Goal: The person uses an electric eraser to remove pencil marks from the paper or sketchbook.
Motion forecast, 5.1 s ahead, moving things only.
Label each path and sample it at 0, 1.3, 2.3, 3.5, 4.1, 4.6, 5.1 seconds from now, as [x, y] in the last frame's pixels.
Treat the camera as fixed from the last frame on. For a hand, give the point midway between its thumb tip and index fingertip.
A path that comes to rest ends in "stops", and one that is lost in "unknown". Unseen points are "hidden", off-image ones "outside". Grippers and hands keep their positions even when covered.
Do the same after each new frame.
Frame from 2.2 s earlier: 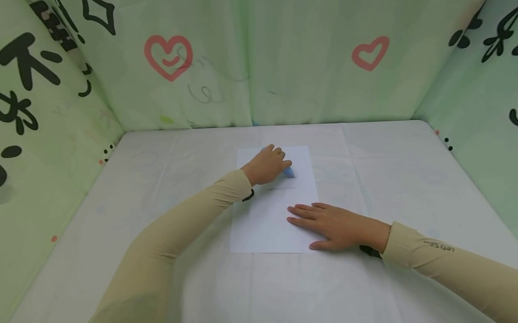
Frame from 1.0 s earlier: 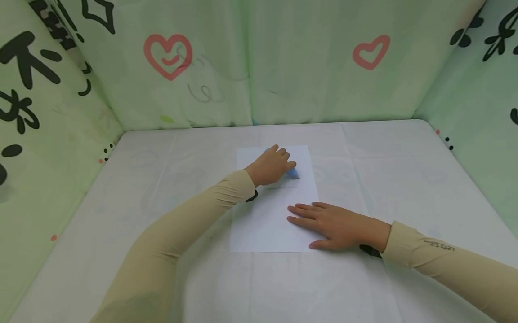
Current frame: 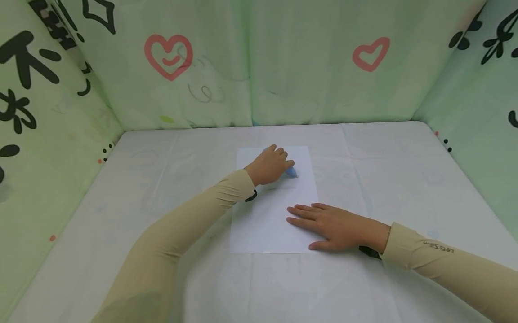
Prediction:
blue electric eraser: [291, 171] [245, 178] [256, 186] [258, 185] stops
left hand: [293, 166] [246, 177] [253, 180] [257, 178] stops

